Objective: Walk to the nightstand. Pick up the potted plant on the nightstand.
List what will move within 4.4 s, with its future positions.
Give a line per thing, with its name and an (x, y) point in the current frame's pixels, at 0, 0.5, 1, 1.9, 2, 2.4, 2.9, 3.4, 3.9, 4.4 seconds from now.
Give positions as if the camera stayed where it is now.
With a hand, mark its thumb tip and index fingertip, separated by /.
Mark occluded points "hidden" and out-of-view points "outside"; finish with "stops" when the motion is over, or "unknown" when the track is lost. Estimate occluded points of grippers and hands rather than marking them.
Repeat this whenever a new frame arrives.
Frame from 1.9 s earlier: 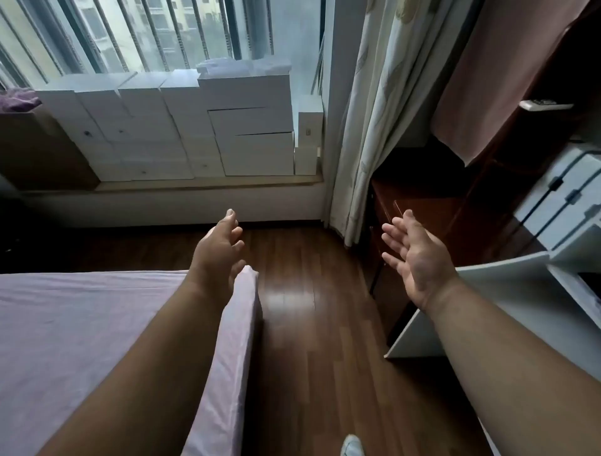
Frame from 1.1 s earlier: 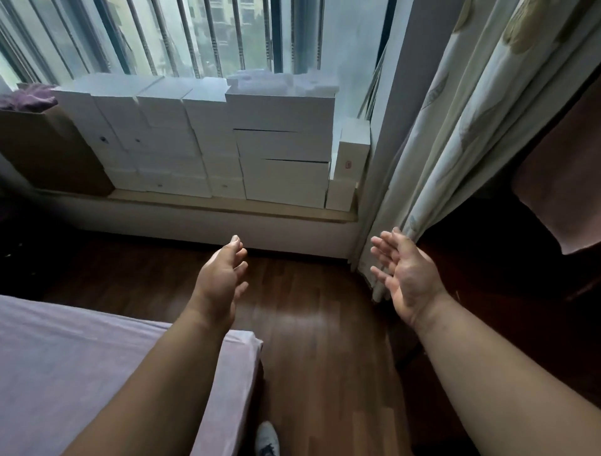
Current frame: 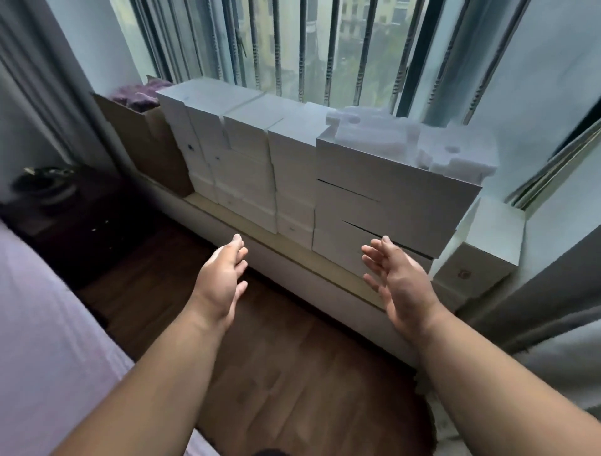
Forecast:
left hand: (239, 237)/(240, 240) (129, 228)/(138, 237) (36, 171)/(47, 186) outside outside outside outside outside outside (25, 206)/(34, 204)
right hand: (382, 241)/(367, 244) (246, 190)/(244, 204) (156, 145)/(156, 157) (91, 117)/(97, 131) (88, 119)/(92, 132) (61, 116)/(69, 129) (51, 111)/(58, 122) (55, 124)/(63, 135) (74, 149)/(80, 162) (87, 187)/(79, 186)

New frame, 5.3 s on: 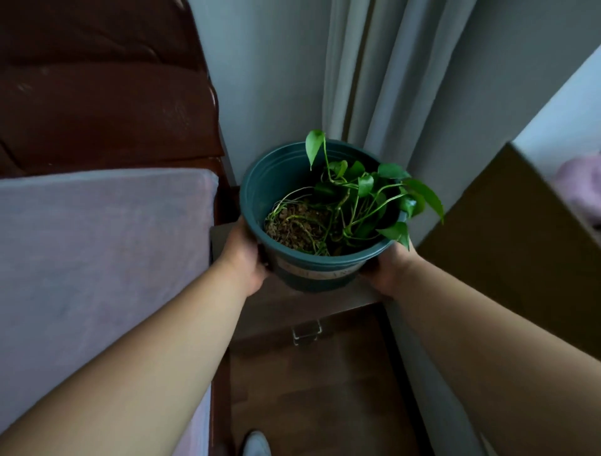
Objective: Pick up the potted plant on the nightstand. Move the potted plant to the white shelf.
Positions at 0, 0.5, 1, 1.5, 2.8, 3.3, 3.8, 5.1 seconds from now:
potted plant in dark green pot: (321, 212) (437, 83) outside outside hidden hidden hidden hidden
left hand: (254, 200)/(278, 209) outside/(349, 53) outside/(588, 58) outside unknown
right hand: (358, 224)/(348, 226) outside/(496, 106) outside unknown

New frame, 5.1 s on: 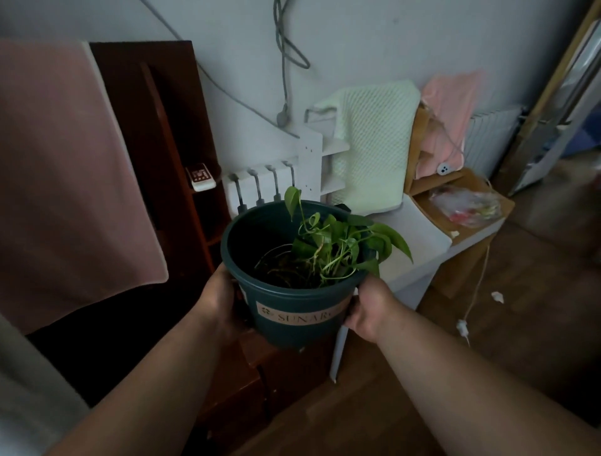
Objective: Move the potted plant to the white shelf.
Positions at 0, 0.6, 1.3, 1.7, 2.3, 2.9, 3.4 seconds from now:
potted plant in dark green pot: (297, 271) (368, 214) (398, 205) (400, 207) (391, 227) (385, 235) (388, 237)
left hand: (237, 252)/(264, 272) (330, 198)/(350, 212) (371, 190)/(381, 205) (381, 200)/(384, 212) (366, 225)/(378, 233) (365, 249)/(372, 246) (363, 254)/(372, 249)
right hand: (350, 267)/(332, 273) (405, 210)/(391, 216) (430, 205)/(415, 214) (425, 202)/(414, 206) (407, 222)/(400, 224) (409, 236)/(404, 234) (417, 239)/(411, 235)

